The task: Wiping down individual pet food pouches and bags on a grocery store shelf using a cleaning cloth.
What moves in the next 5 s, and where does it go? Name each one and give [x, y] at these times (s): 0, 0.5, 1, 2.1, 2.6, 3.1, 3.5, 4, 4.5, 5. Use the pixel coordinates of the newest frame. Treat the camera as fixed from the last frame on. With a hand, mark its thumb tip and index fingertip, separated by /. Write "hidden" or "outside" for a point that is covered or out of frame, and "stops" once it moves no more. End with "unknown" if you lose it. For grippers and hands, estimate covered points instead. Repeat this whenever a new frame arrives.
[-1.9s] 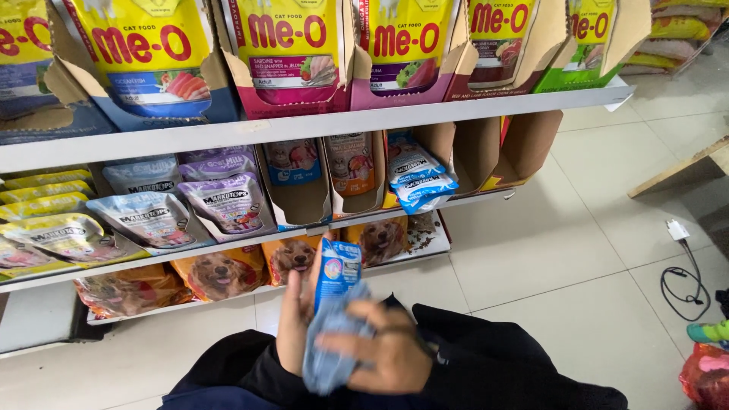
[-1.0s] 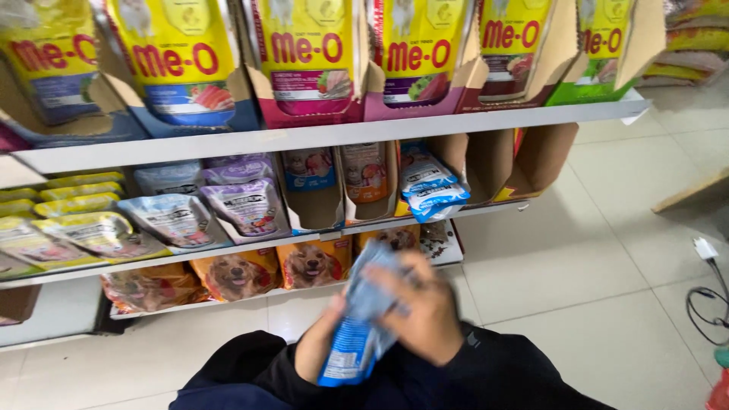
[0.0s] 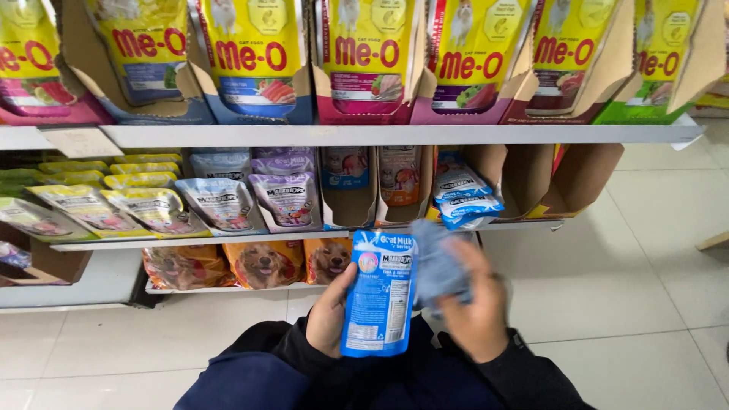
light blue cleaning cloth: [437, 266] [387, 323] [411, 255] [344, 295] [344, 302] [352, 306] [350, 301] [377, 317] [380, 321] [366, 380]
blue cat food pouch: [379, 294] [392, 304] [398, 322] [386, 214] [341, 184] [341, 183] [349, 172] [342, 176] stops
blue cat food pouch: [462, 189] [462, 189] [462, 189] [462, 189] [462, 189] [462, 189] [462, 189] [459, 195] [459, 188] [405, 324]
left hand: [351, 268]/[381, 267] [369, 281]/[396, 293] [389, 317]/[401, 317] [364, 275]/[350, 244] [371, 282]/[355, 225] [372, 284]/[352, 232] [374, 279]/[352, 231] [398, 307]/[393, 250] [395, 294]/[398, 268] [374, 285]/[407, 290]
right hand: [429, 287]/[439, 245] [387, 331]/[379, 308] [428, 302]/[429, 253] [415, 228]/[386, 222] [357, 188]/[341, 170] [346, 185]/[335, 154] [343, 194]/[343, 172] [469, 215]/[464, 196] [482, 188]/[478, 178] [456, 269]/[446, 268]

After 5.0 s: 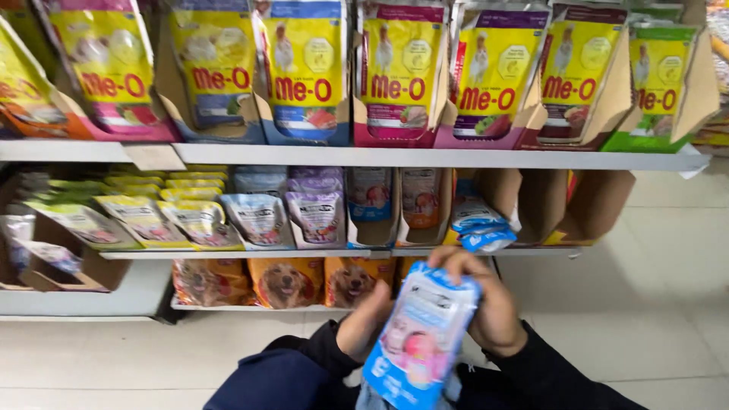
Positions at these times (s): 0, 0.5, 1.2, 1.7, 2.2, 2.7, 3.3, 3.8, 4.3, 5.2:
light blue cleaning cloth: [382, 396] [416, 353] [375, 304] [389, 275] [456, 276] [450, 325] [379, 337] [412, 310] [441, 308] [469, 327]
blue cat food pouch: [421, 336] [379, 278] [372, 274] [385, 312] [414, 320] [412, 305] [371, 288] [404, 311] [404, 326] [406, 317]
left hand: [391, 301]/[422, 308] [365, 272]/[379, 267] [329, 269]/[373, 251] [362, 281]/[394, 267] [407, 323]/[420, 290] [408, 305]/[383, 251] [349, 272]/[392, 275] [380, 291]/[407, 300] [400, 322]/[423, 305] [396, 318]/[403, 287]
right hand: [470, 284]/[461, 282] [422, 294]/[408, 268] [374, 353]/[361, 316] [389, 321]/[384, 286] [459, 258]/[456, 237] [481, 283]/[438, 272] [368, 381]/[357, 350] [398, 337]/[393, 305] [428, 294]/[436, 267] [451, 313]/[443, 261]

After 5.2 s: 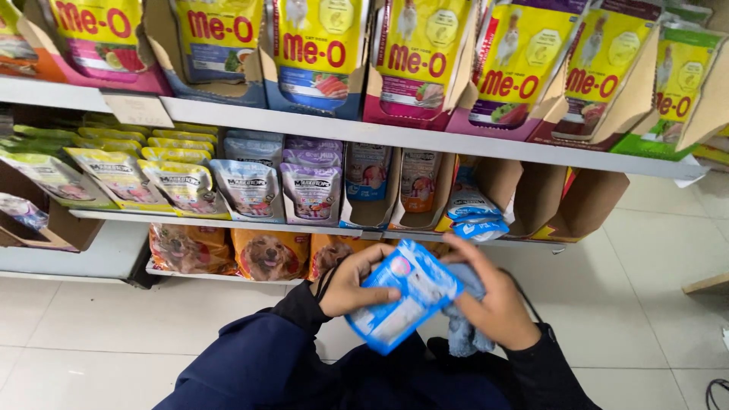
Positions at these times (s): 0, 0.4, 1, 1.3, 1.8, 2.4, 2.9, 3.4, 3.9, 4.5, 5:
light blue cleaning cloth: [467, 310] [461, 324] [430, 262] [417, 236] [449, 185] [400, 267] [408, 265] [427, 260] [441, 251] [466, 205] [467, 285]
blue cat food pouch: [403, 296] [391, 335] [388, 199] [372, 191] [367, 170] [369, 170] [369, 169] [372, 174] stops
left hand: [394, 296]/[401, 266] [390, 320]/[395, 313] [364, 258]/[360, 223] [364, 259]/[355, 222] [380, 240]/[379, 225] [392, 221]/[375, 176] [391, 221]/[389, 174] [382, 226]/[381, 187] [385, 227]/[377, 187] [388, 232]/[376, 193] [384, 237]/[369, 200]
right hand: [449, 295]/[446, 243] [429, 331]/[409, 308] [410, 200]/[395, 186] [383, 179]/[385, 157] [377, 159]/[391, 138] [388, 258]/[387, 229] [392, 261]/[391, 214] [395, 255]/[390, 202] [403, 223]/[391, 169] [399, 202]/[391, 142] [426, 256]/[417, 198]

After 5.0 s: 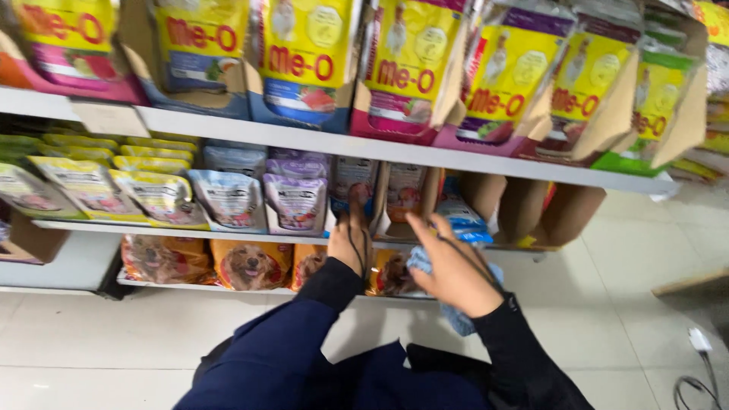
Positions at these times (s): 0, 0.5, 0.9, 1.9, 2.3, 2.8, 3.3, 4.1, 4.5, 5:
light blue cleaning cloth: [456, 298] [471, 284] [468, 272] [385, 303] [429, 285] [437, 307] [377, 309] [396, 283] [430, 313] [373, 320]
blue cat food pouch: [460, 216] [460, 220] [460, 220] [396, 260] [417, 296] [404, 288] [389, 261] [398, 278] [401, 284] [339, 293]
left hand: [371, 247]/[356, 210] [392, 259]/[384, 203] [400, 272]/[406, 227] [344, 260]/[379, 261] [360, 274]/[405, 268] [386, 289]/[379, 274] [333, 257]/[366, 256] [342, 275]/[366, 283] [364, 288]/[369, 259] [314, 267]/[336, 262]
right hand: [415, 269]/[406, 212] [449, 267]/[450, 239] [453, 258]/[459, 234] [369, 343]/[370, 307] [407, 294]/[414, 264] [438, 272]/[438, 242] [359, 356]/[348, 329] [383, 304]/[372, 291] [442, 265]/[420, 251] [383, 284]/[369, 252]

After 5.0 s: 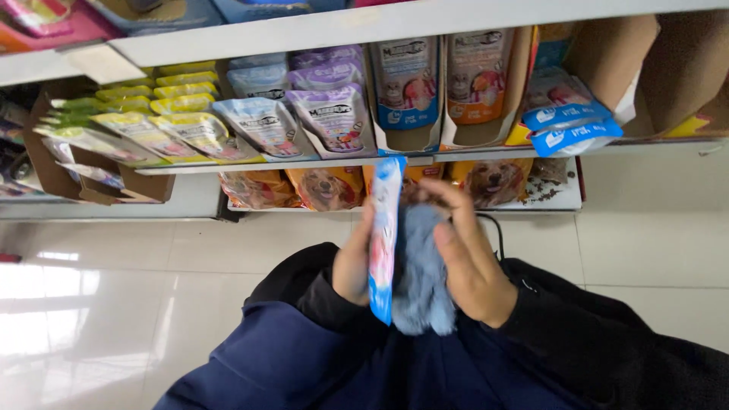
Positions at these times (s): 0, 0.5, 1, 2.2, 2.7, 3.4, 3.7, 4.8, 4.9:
light blue cleaning cloth: [424, 273] [387, 291] [357, 305] [334, 213] [324, 210] [324, 211] [322, 212] [332, 209] [331, 210]
blue cat food pouch: [385, 239] [362, 245] [388, 260] [385, 95] [422, 117] [404, 105] [398, 101] [406, 89] [405, 87]
left hand: [364, 206]/[391, 196] [344, 228]/[349, 214] [329, 223]/[348, 222] [404, 213]/[397, 153] [397, 206]/[390, 153] [397, 211]/[395, 154] stops
right hand: [434, 229]/[416, 187] [402, 216]/[378, 197] [413, 239]/[398, 214] [418, 92]/[398, 82] [483, 118]/[453, 105] [411, 84]/[413, 62] [399, 123]/[399, 103] [396, 118]/[391, 106] [396, 123]/[393, 111]

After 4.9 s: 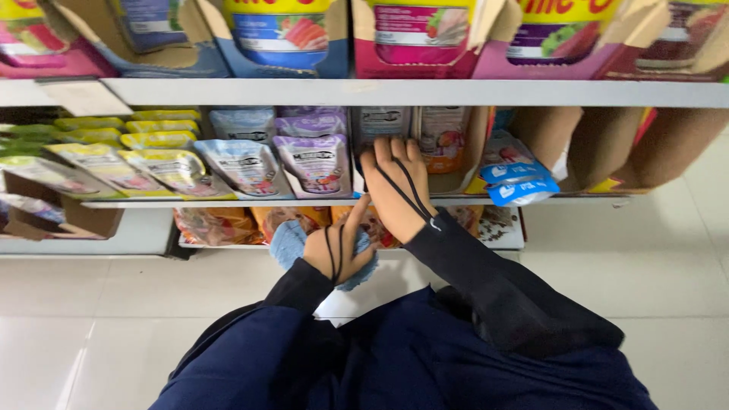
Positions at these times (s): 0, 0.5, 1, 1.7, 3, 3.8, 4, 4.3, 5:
light blue cleaning cloth: [301, 246] [404, 283] [397, 296] [405, 238] [347, 321] [383, 294] [348, 323] [432, 267] [411, 303]
blue cat food pouch: [510, 162] [497, 167] [540, 166] [359, 268] [354, 266] [345, 276] [328, 252] [348, 279] [378, 248]
left hand: [372, 249]/[365, 193] [406, 263]/[408, 234] [384, 249]/[398, 257] [316, 234]/[343, 222] [301, 230]/[354, 216] [313, 231]/[363, 208] [272, 213]/[331, 171] [295, 208]/[365, 188] [351, 262]/[378, 207]
right hand: [371, 166]/[368, 155] [492, 188]/[492, 158] [561, 153]/[569, 151] [387, 314]/[435, 210] [353, 355]/[351, 349] [381, 292]/[365, 279] [360, 358]/[345, 352] [434, 273]/[436, 234] [379, 307]/[403, 241]

